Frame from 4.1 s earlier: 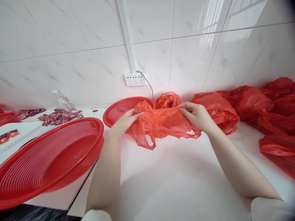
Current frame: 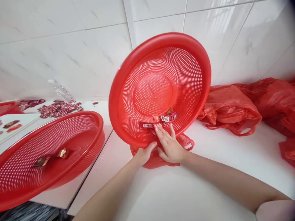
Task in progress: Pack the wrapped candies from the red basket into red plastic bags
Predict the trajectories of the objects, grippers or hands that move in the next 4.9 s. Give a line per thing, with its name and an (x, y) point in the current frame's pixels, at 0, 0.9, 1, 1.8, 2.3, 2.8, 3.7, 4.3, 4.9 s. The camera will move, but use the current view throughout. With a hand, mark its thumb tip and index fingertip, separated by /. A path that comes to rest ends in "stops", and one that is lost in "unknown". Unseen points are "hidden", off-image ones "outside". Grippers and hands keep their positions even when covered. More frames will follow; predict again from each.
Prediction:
red perforated plastic basket: (158, 92) (133, 92) (139, 93) (155, 94) (141, 95) (152, 90) (145, 93) (152, 90) (154, 92)
bunch of wrapped candies: (160, 120) (150, 120) (153, 122) (157, 126) (153, 122) (156, 126) (154, 131) (153, 126) (160, 132)
left hand: (156, 141)/(156, 134) (144, 132)/(147, 127) (148, 134)/(150, 128) (152, 137)/(152, 127) (146, 133)/(148, 127) (149, 136)/(149, 126) (146, 134)/(146, 127) (148, 137)/(150, 127) (150, 138)/(150, 126)
right hand: (160, 148)/(156, 129) (164, 139)/(156, 133) (162, 141)/(155, 132) (158, 141)/(155, 130) (163, 134)/(160, 140) (159, 137)/(161, 118) (158, 139)/(160, 131) (157, 142)/(154, 133) (165, 129)/(159, 124)

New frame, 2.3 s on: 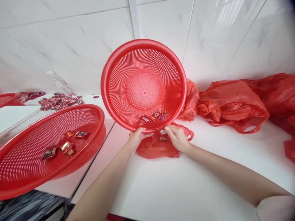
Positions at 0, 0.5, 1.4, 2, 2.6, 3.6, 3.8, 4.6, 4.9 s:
red perforated plastic basket: (144, 88) (156, 82) (148, 86) (156, 83) (158, 84) (161, 83) (157, 88) (141, 82) (137, 79)
bunch of wrapped candies: (155, 117) (158, 121) (156, 126) (154, 121) (162, 127) (161, 143) (161, 143) (168, 135) (168, 137)
left hand: (147, 128)/(149, 122) (151, 131)/(150, 121) (148, 129)/(148, 122) (150, 132)/(152, 122) (152, 133)/(152, 121) (153, 133)/(155, 125) (153, 132)/(156, 128) (144, 127)/(145, 121) (143, 126)/(143, 119)
right hand: (165, 129)/(162, 135) (161, 132)/(163, 114) (160, 135)/(162, 126) (159, 137)/(155, 128) (168, 125)/(161, 119) (161, 135)/(157, 123) (163, 131)/(158, 126) (171, 117)/(171, 119) (165, 125)/(168, 129)

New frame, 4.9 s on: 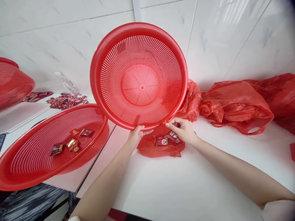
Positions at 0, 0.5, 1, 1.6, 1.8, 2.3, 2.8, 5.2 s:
red perforated plastic basket: (140, 79) (140, 79) (141, 80) (140, 79) (140, 78) (148, 91) (150, 86) (52, 143)
bunch of wrapped candies: (169, 136) (169, 139) (165, 135) (164, 141) stops
right hand: (166, 124)/(170, 128) (167, 123)/(167, 131) (167, 121)/(164, 124) (165, 125)/(165, 128) (166, 121)/(166, 122) (166, 122)/(172, 134) (172, 116)/(169, 117) (113, 148)/(113, 151)

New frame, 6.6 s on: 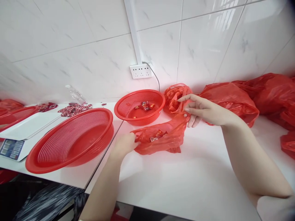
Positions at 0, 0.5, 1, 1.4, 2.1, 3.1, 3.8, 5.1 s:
red plastic bag: (160, 136) (163, 115) (150, 130) (151, 129) (156, 123) (159, 125) (177, 117) (257, 106)
left hand: (140, 141)/(135, 145) (118, 87)/(122, 83) (164, 120)/(165, 109) (160, 105)/(158, 114) (150, 99)/(159, 96) (157, 102)/(165, 102) (141, 105)/(142, 116) (156, 118)/(156, 113)
right hand: (184, 111)/(179, 104) (205, 66)/(199, 61) (164, 108)/(153, 108) (164, 109)/(152, 102) (175, 119)/(167, 122) (164, 117)/(159, 110) (196, 97)/(219, 100) (280, 105)/(289, 113)

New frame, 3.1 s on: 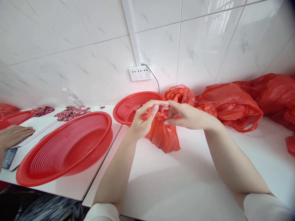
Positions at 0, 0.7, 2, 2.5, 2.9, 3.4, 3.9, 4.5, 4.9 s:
red plastic bag: (163, 131) (183, 123) (270, 108) (291, 126) stops
red perforated plastic basket: (135, 106) (135, 106) (144, 105) (144, 105) (142, 106) (140, 106) (139, 106) stops
bundle of red plastic bags: (180, 96) (180, 96) (180, 96) (180, 96) (180, 96) (181, 103) (183, 98) (188, 114) (185, 118)
left hand: (160, 106)/(168, 105) (142, 109)/(144, 120) (158, 122)/(157, 116) (157, 122)/(156, 118) (157, 123)/(157, 119) (156, 124)/(157, 120) (157, 123)/(158, 119) (180, 140)/(180, 135) (182, 134)/(180, 128)
right hand: (167, 121)/(161, 113) (201, 99)/(226, 103) (289, 107)/outside outside (208, 107)/(203, 103) (179, 116)/(179, 109) (187, 98)/(190, 104) (185, 109)/(181, 109) (185, 113)/(179, 107)

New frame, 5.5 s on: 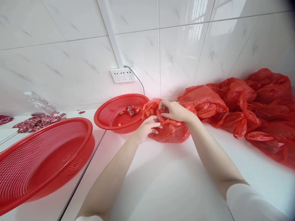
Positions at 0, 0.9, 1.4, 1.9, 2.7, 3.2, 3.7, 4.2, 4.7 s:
bundle of red plastic bags: (167, 122) (167, 116) (165, 107) stops
red plastic bag with label: hidden (116, 97) (134, 109) (136, 112) (157, 134) (155, 134) (158, 139) (159, 141) (149, 144)
left hand: (162, 124)/(162, 119) (104, 104)/(108, 101) (115, 104)/(120, 105) (114, 102)/(116, 105) (156, 137)/(160, 139) unknown
right hand: (164, 115)/(160, 110) (167, 110)/(167, 113) (156, 120)/(150, 100) (160, 113)/(171, 119) (171, 115)/(162, 115) (170, 123)/(165, 128) (171, 140)/(169, 138) (158, 138)/(155, 136) (162, 151)/(154, 132)

